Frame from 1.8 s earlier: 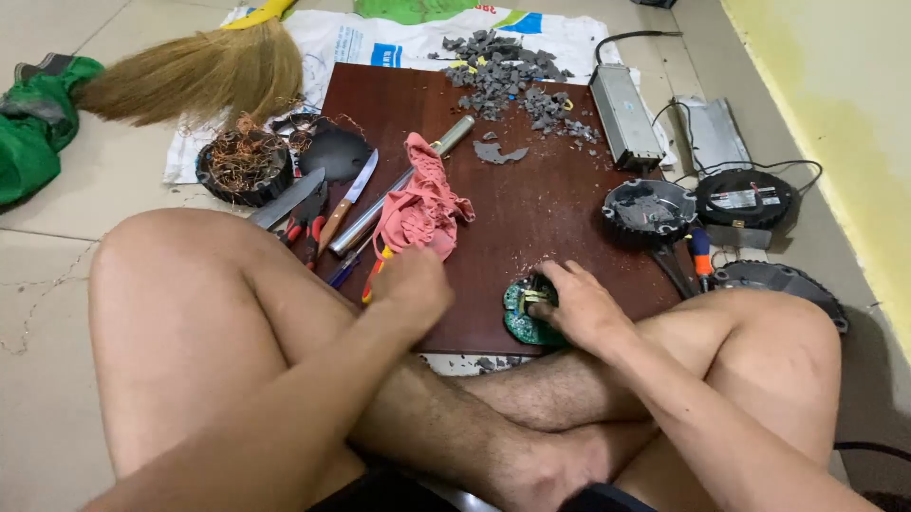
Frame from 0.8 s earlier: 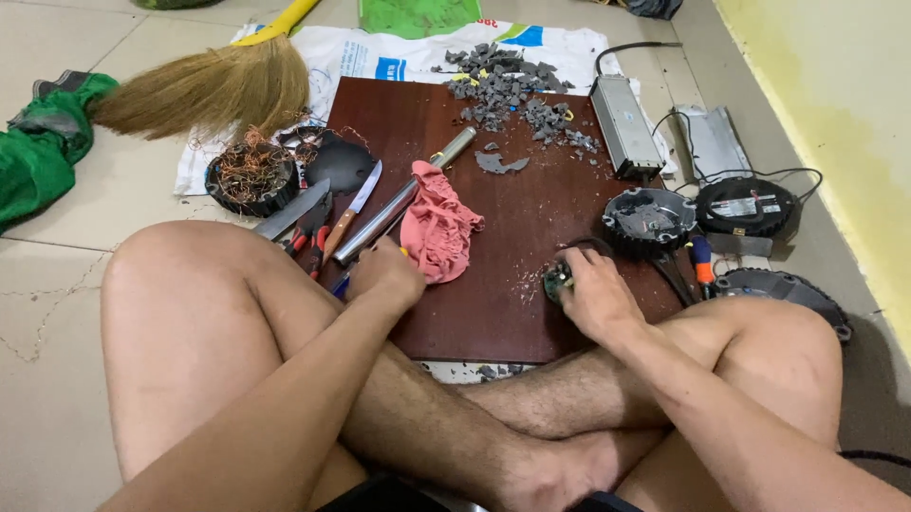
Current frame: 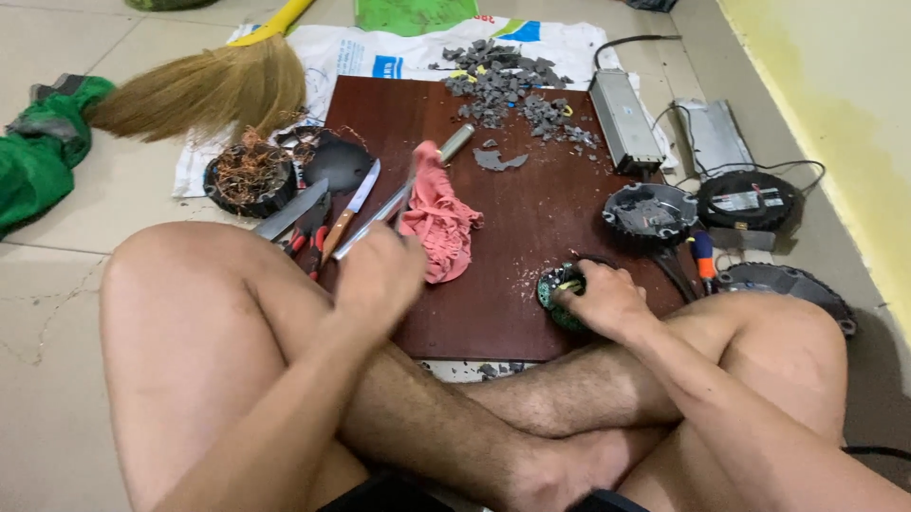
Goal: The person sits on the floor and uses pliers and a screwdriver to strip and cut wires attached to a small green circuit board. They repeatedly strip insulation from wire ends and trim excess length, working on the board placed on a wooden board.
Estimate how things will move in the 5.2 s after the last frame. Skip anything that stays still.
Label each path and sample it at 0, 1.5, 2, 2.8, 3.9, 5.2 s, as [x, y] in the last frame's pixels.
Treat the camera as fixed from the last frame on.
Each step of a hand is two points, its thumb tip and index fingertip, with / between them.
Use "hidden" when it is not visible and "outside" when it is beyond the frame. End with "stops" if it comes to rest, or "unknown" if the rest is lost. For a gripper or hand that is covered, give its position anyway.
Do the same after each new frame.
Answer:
green circuit board: [562, 296] [545, 291] [559, 305] [566, 308] [583, 285] [617, 268]
blue-handled screwdriver: [396, 228] hidden [504, 317] hidden [501, 293] [467, 356]
left hand: [406, 233]/[386, 243] [581, 353]/[554, 336] [496, 343]/[507, 335] [515, 349]/[514, 359] [483, 309]/[492, 313] [296, 232]/[315, 236]
right hand: [562, 295]/[575, 278] [562, 305]/[570, 301] [559, 286]/[565, 279] [565, 242]/[586, 231] [571, 302]/[593, 276] [663, 226]/[616, 229]

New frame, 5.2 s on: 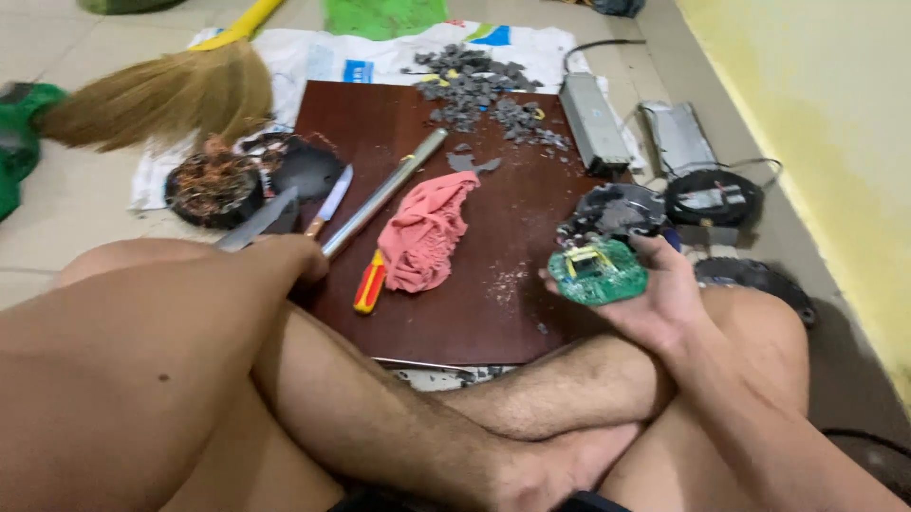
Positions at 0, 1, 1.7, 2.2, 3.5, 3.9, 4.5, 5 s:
green circuit board: [596, 272] [608, 281] [603, 279] [610, 283] [568, 300] stops
red and black pliers: [292, 235] [525, 274] [528, 274] [525, 273] [517, 282] [515, 293] [501, 299] [503, 301]
left hand: [275, 239]/[296, 242] [499, 306]/[490, 270] [542, 287]/[541, 297] [484, 282]/[500, 239] [504, 312]/[494, 301] [495, 323]/[485, 317] [476, 327]/[470, 332] [480, 328]/[471, 323]
right hand: [641, 228]/[596, 231] [626, 229]/[573, 238] [628, 230]/[585, 228] [628, 236]/[583, 239] [592, 255]/[594, 237] [594, 261]/[585, 248] [759, 222]/[739, 218] [707, 242]/[707, 237]

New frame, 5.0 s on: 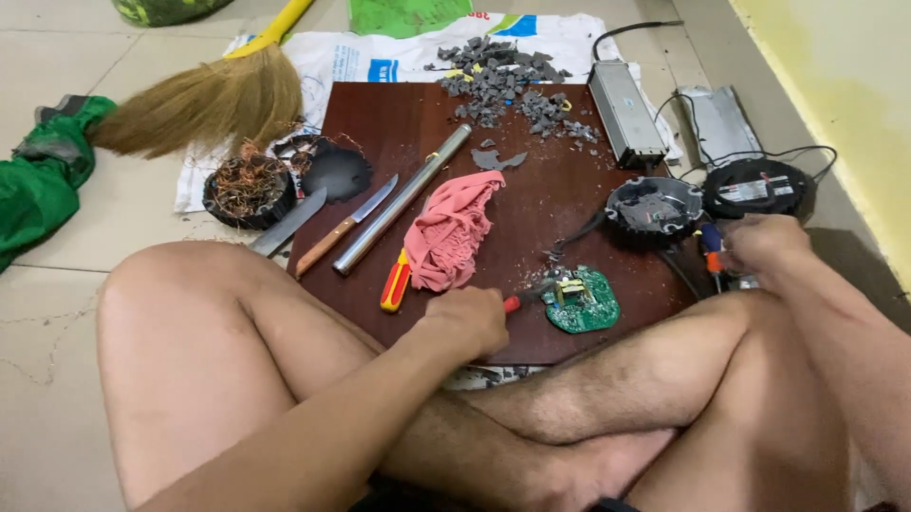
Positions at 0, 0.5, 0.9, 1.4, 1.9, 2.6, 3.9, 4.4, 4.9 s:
green circuit board: [581, 300] [581, 300] [581, 300] [581, 300] [563, 299] [554, 289] [553, 297] stops
red and black pliers: [511, 303] [529, 310] [523, 290] [520, 293] [500, 299] [509, 287] [495, 271] [501, 292] [491, 271]
left hand: [490, 330]/[482, 325] [507, 337]/[499, 332] [506, 313]/[499, 300] [493, 304]/[489, 295] [476, 317]/[469, 316] [504, 302]/[489, 284] [477, 305]/[472, 283] [471, 312]/[480, 296] [466, 288]/[460, 266]
right hand: [730, 236]/[729, 230] [725, 262]/[732, 269] [741, 230]/[751, 240] [609, 262]/[629, 257] [558, 307]/[594, 267] [566, 315]/[574, 268] [549, 303]/[585, 251] [572, 280]/[556, 265] [765, 255]/[789, 248]

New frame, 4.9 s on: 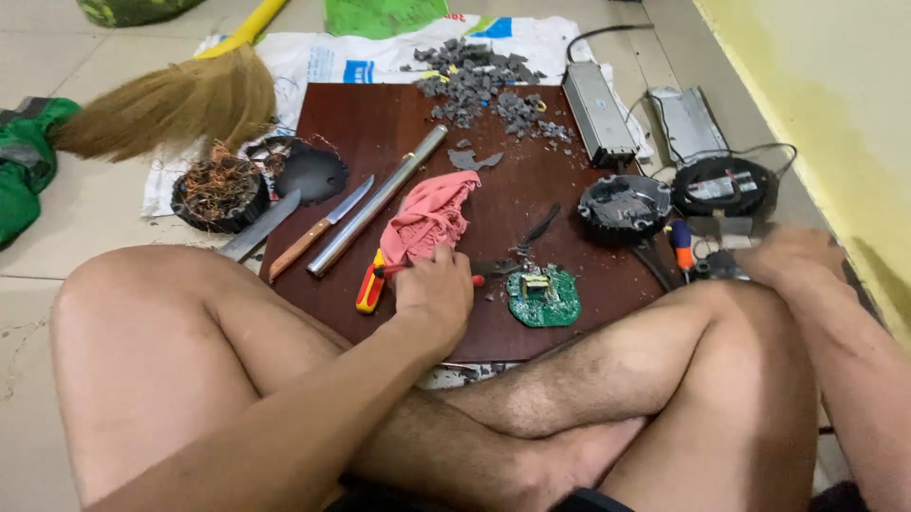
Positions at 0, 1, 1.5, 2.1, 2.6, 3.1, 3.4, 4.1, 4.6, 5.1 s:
green circuit board: [542, 296] [535, 297] [530, 298] [528, 304] [527, 303] [527, 302] [529, 305] [525, 311] [527, 310] [529, 304]
red and black pliers: [475, 273] [486, 281] [491, 286] [487, 281] [483, 286] [478, 306] [472, 320] [475, 298] [461, 327] [467, 328]
left hand: [451, 290]/[445, 269] [480, 301]/[477, 312] [465, 298]/[465, 305] [456, 288]/[454, 279] [455, 287]/[450, 281] [477, 333]/[469, 338] [491, 314]/[493, 332] [453, 295]/[447, 278] [486, 322]/[481, 339] [493, 308]/[493, 324]
right hand: [741, 254]/[764, 247] [520, 295]/[564, 278] [520, 297]/[564, 280] [516, 302]/[562, 281] [515, 304]/[559, 279] [515, 303]/[560, 279] [517, 308]/[557, 283] [514, 314]/[551, 282] [521, 319]/[548, 284] [515, 312]/[554, 280]

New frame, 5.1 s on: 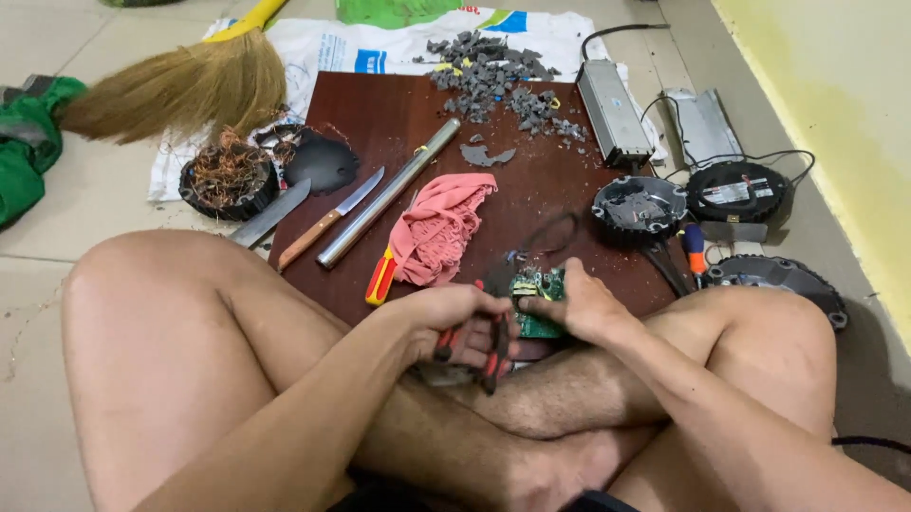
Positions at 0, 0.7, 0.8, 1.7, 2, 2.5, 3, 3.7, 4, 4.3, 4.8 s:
green circuit board: [538, 302] [537, 310] [537, 310] [529, 308] [541, 300] [554, 291] [549, 283] [541, 290] stops
red and black pliers: [481, 321] [467, 271] [454, 272] [401, 276] stops
blue-handled screwdriver: [422, 358] [422, 358] [422, 358] hidden hidden [488, 281] [493, 391] [442, 400] [443, 396] [450, 390] [454, 363]
left hand: [503, 304]/[503, 320] [467, 296]/[457, 307] [443, 292]/[436, 300] [446, 329]/[437, 307] [444, 355]/[443, 346] [490, 287]/[479, 295] [515, 327]/[509, 339] [499, 342]/[511, 327] [504, 333]/[517, 316] [505, 331]/[511, 323] [507, 319]/[506, 329]
right hand: [525, 308]/[563, 278] [662, 222]/[656, 214] [729, 224]/[721, 214] [536, 305]/[541, 276] [553, 303]/[544, 271] [543, 300]/[573, 260] [545, 311]/[565, 253] [540, 326]/[563, 278] stops

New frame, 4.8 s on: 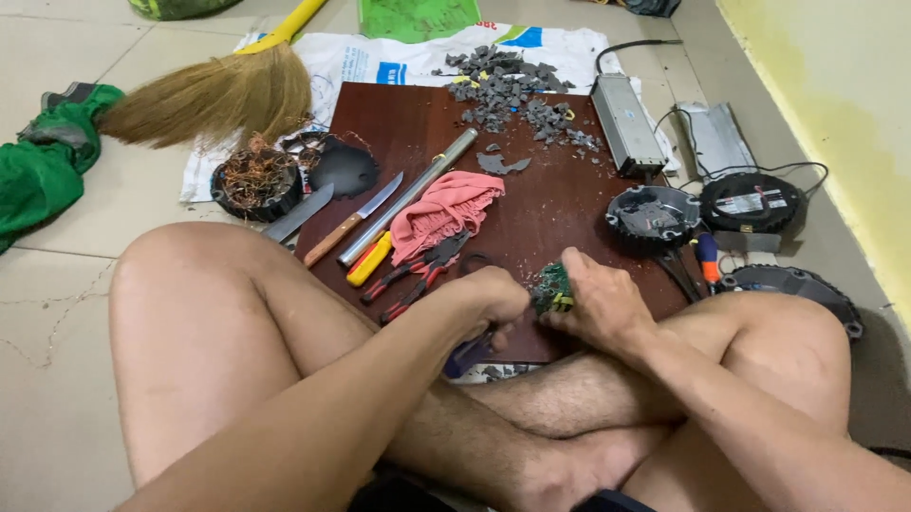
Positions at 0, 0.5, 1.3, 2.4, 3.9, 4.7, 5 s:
red and black pliers: [419, 273] [419, 273] [419, 273] [419, 273] [419, 273] [441, 254] [456, 231]
blue-handled screwdriver: [470, 353] [529, 367] hidden [472, 342] [431, 257] [448, 310] [448, 310]
left hand: [520, 315]/[518, 325] [532, 309]/[540, 312] [513, 321]/[528, 319] [521, 305]/[524, 313] [432, 270]/[415, 255] [435, 279]/[403, 264] [425, 263]/[417, 246]

